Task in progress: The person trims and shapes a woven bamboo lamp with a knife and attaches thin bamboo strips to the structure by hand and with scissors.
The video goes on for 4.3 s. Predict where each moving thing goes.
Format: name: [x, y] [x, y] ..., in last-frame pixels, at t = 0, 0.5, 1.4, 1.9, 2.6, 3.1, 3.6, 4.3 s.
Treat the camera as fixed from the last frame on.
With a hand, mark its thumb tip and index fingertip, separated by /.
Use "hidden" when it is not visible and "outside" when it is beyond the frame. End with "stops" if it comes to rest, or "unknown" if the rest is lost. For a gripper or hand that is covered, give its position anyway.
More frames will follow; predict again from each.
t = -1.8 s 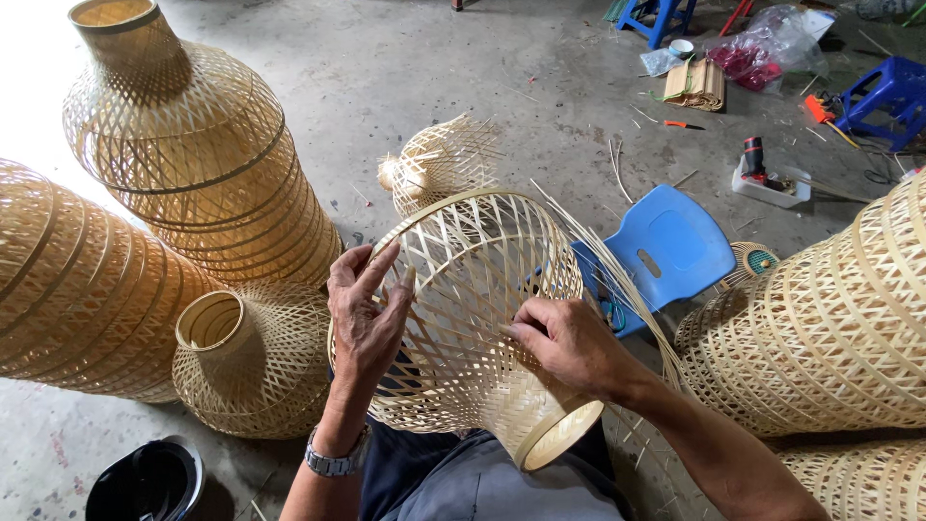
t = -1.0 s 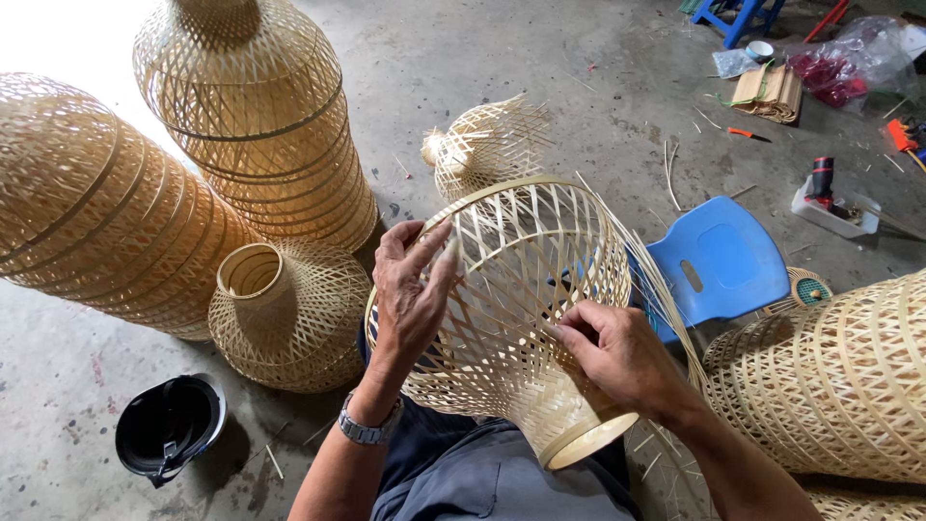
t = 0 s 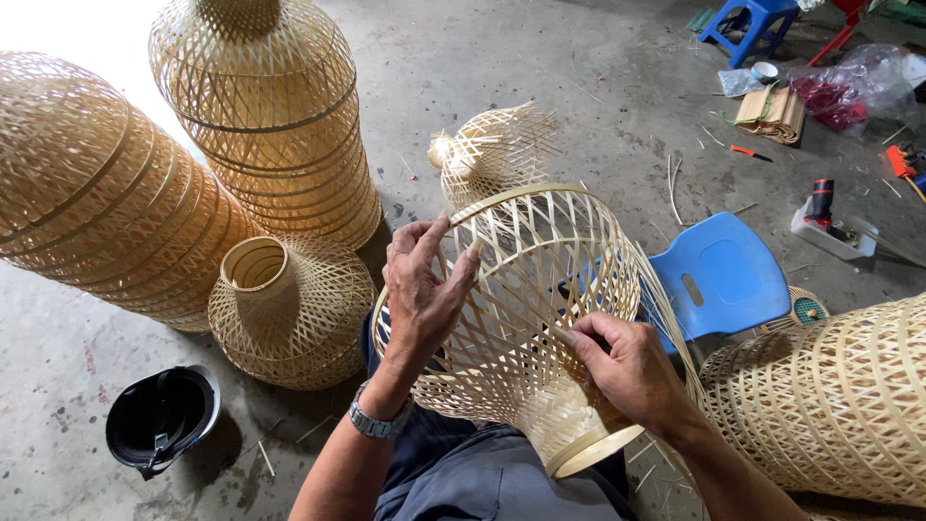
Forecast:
woven bamboo lampshade: [514, 321] [526, 321] [550, 340] [561, 339] [547, 348] [541, 342] stops
thin bamboo strip: [538, 321] [565, 330] [591, 365] [574, 337] [527, 311] [512, 299] [524, 307] [513, 301]
left hand: [473, 255]/[445, 219] [458, 232]/[470, 225] [482, 299]/[497, 275] [501, 285]/[522, 264] [499, 283]/[522, 263] [495, 280]/[519, 259] [496, 284]/[521, 263] [490, 282]/[514, 265]
right hand: [568, 340]/[566, 344] [593, 348]/[591, 352] [617, 380]/[617, 385] [606, 363]/[603, 341] [545, 339]/[534, 312] [519, 317]/[529, 306] [541, 347]/[529, 305] [533, 340]/[521, 304]

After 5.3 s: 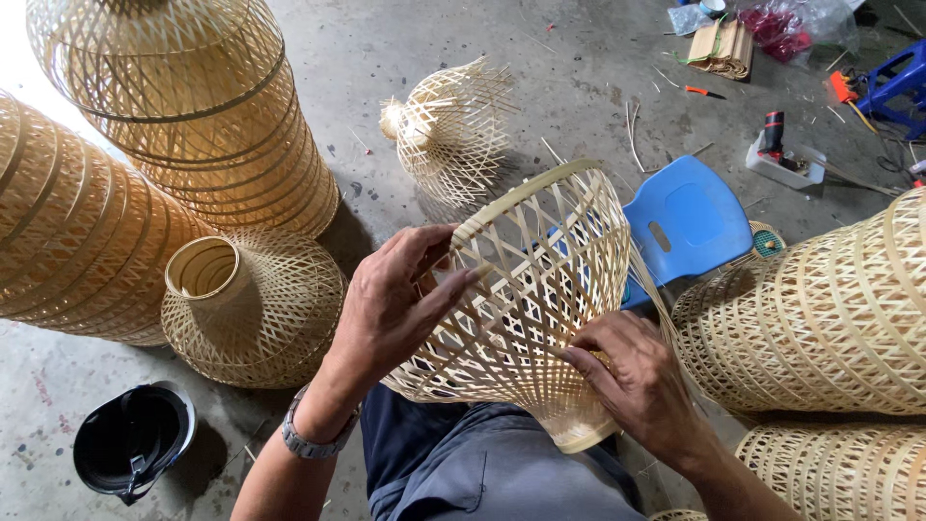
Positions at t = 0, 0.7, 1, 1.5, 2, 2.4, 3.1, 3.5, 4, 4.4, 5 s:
woven bamboo lampshade: [521, 304] [509, 287] [510, 287] [515, 289] [522, 295] [520, 296] [518, 301] [512, 294] [518, 305] [519, 318] [520, 326]
thin bamboo strip: [543, 336] [545, 319] [546, 315] [544, 313] [554, 317] [562, 321] [560, 317] [561, 308] [571, 317] [567, 317] [563, 306]
left hand: [477, 277]/[458, 234] [452, 242]/[438, 198] [448, 242]/[436, 198] [454, 251]/[430, 194] [470, 268]/[434, 195] [472, 270]/[436, 217] [460, 257]/[441, 214] [438, 237]/[456, 219] [447, 238]/[471, 221] [449, 248]/[470, 236] [465, 248]/[481, 234]
right hand: [568, 359]/[570, 347] [571, 333]/[576, 323] [579, 333]/[576, 331] [580, 331]/[571, 335] [587, 338]/[576, 342] [592, 336]/[582, 342] [590, 332]/[581, 338] [588, 323]/[580, 330] [608, 333]/[600, 341] [597, 331]/[591, 337] [587, 318]/[584, 302]

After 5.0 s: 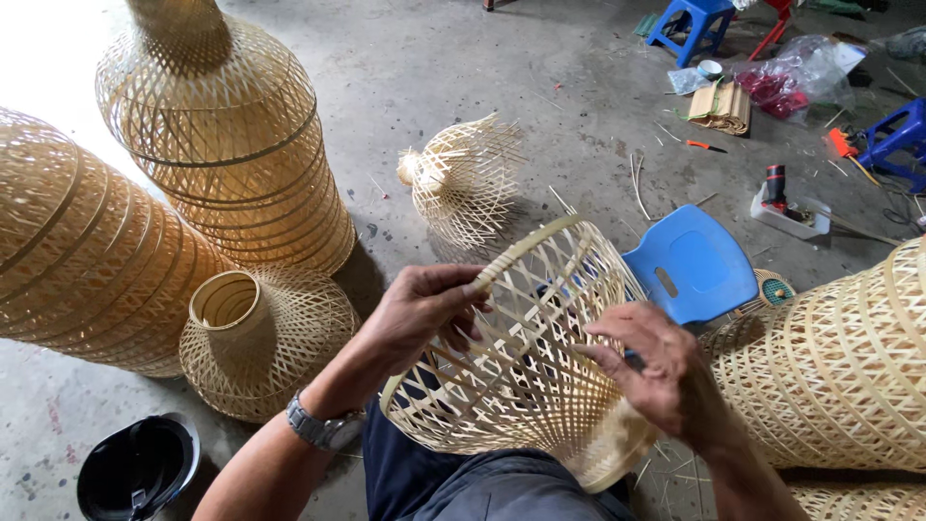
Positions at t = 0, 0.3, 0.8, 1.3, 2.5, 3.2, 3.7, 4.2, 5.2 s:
thin bamboo strip: [564, 342] [520, 323] [508, 325] [504, 326] [485, 307] [484, 304] [482, 303] stops
left hand: [474, 284]/[489, 272] [483, 293]/[500, 285] [477, 291]/[500, 284] [476, 293]/[497, 284] [464, 285]/[490, 283] [463, 290]/[490, 276] [460, 288]/[487, 273] [462, 287]/[491, 274] [478, 293]/[504, 284]
right hand: [587, 354]/[584, 338] [537, 345]/[530, 316] [524, 340]/[518, 319] [522, 344]/[516, 320] [506, 315]/[501, 302] [509, 315]/[499, 294] [516, 324]/[488, 297] [517, 322]/[494, 301] [493, 295]/[501, 290]

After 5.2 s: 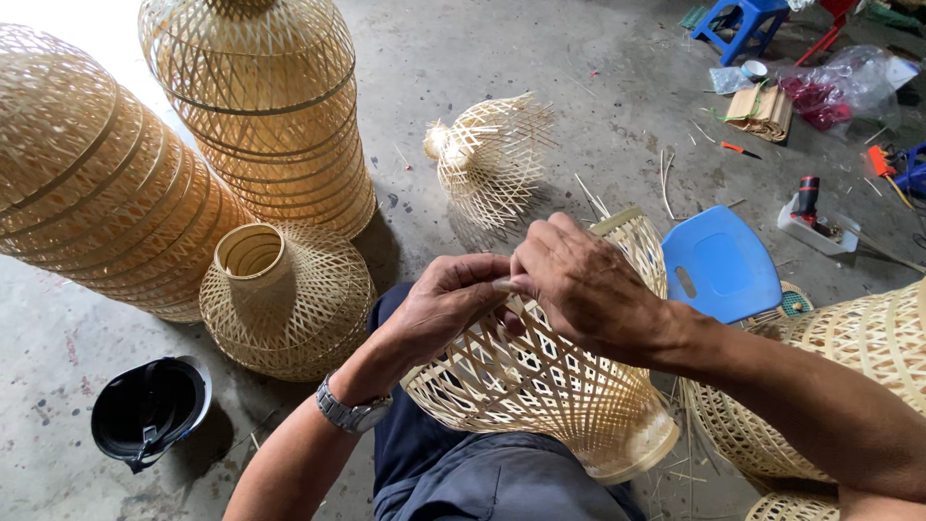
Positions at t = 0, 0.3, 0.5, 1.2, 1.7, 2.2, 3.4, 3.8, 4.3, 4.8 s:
woven bamboo lampshade: [544, 350] [540, 350] [536, 347] [534, 348] [534, 351] [527, 351] stops
right hand: [523, 284]/[532, 280] [515, 301]/[529, 287] [520, 299]/[529, 283] [529, 314]/[517, 282] [527, 318]/[516, 294] [532, 317]/[519, 294] [536, 311]/[533, 291] [546, 309]/[535, 293] [536, 313]/[529, 288] [536, 310]/[530, 287]

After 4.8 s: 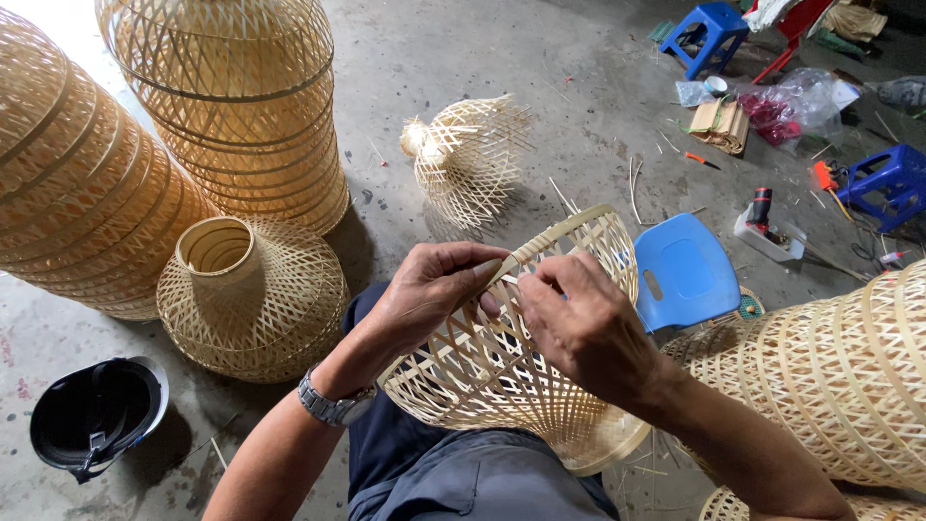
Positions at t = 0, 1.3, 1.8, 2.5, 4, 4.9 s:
woven bamboo lampshade: [518, 344] [520, 340] [519, 341] [519, 343] [518, 340] [562, 279]
thin bamboo strip: [517, 285] [511, 293] [507, 296] [508, 293] [506, 295] [590, 298]
left hand: [492, 269]/[513, 262] [495, 267]/[514, 260] [488, 267]/[509, 255] [490, 265]/[512, 250] [488, 268]/[508, 254] [487, 264]/[487, 236]
right hand: [530, 304]/[526, 280] [523, 294]/[527, 282] [520, 296]/[523, 279] [526, 299]/[523, 279] [524, 305]/[520, 277] [674, 380]/[681, 357]

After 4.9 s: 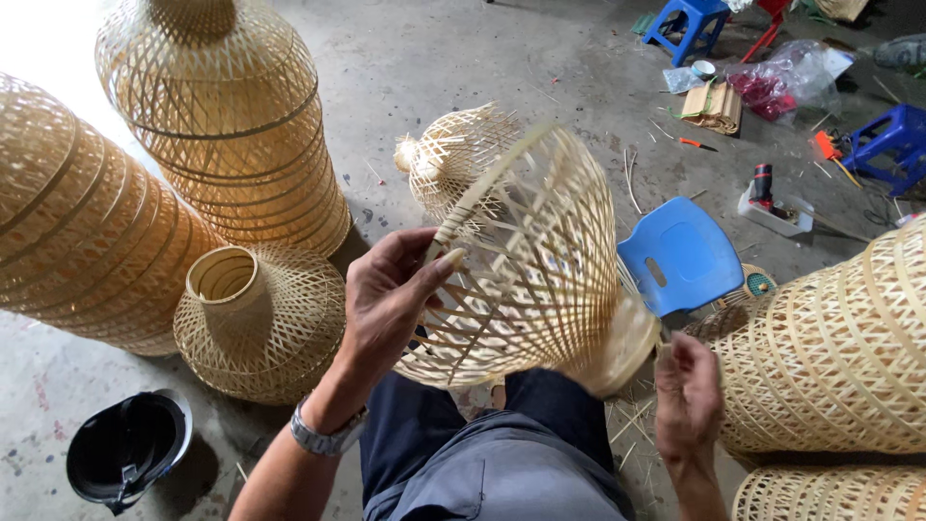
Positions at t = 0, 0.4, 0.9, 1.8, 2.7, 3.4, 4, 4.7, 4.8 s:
woven bamboo lampshade: [528, 272] [539, 238] [546, 243] [562, 256] [525, 289] [513, 318] stops
thin bamboo strip: [557, 287] [605, 261] [615, 267] [632, 282] [545, 310] [527, 313] [514, 306] [486, 295] [487, 300]
left hand: [454, 266]/[454, 240] [426, 272]/[424, 243] [438, 277]/[431, 244] [417, 282]/[421, 259] [404, 249]/[419, 240] [397, 253]/[411, 249] [405, 252]/[418, 250] [413, 249]/[428, 248] [413, 246]/[432, 244]
right hand: [662, 358]/[670, 336] [626, 328]/[626, 315] [635, 327]/[635, 321] [696, 370]/[717, 347] [565, 320]/[580, 310] [548, 328]/[553, 312] [533, 325]/[539, 318] [503, 306]/[516, 306] [504, 309]/[519, 310]

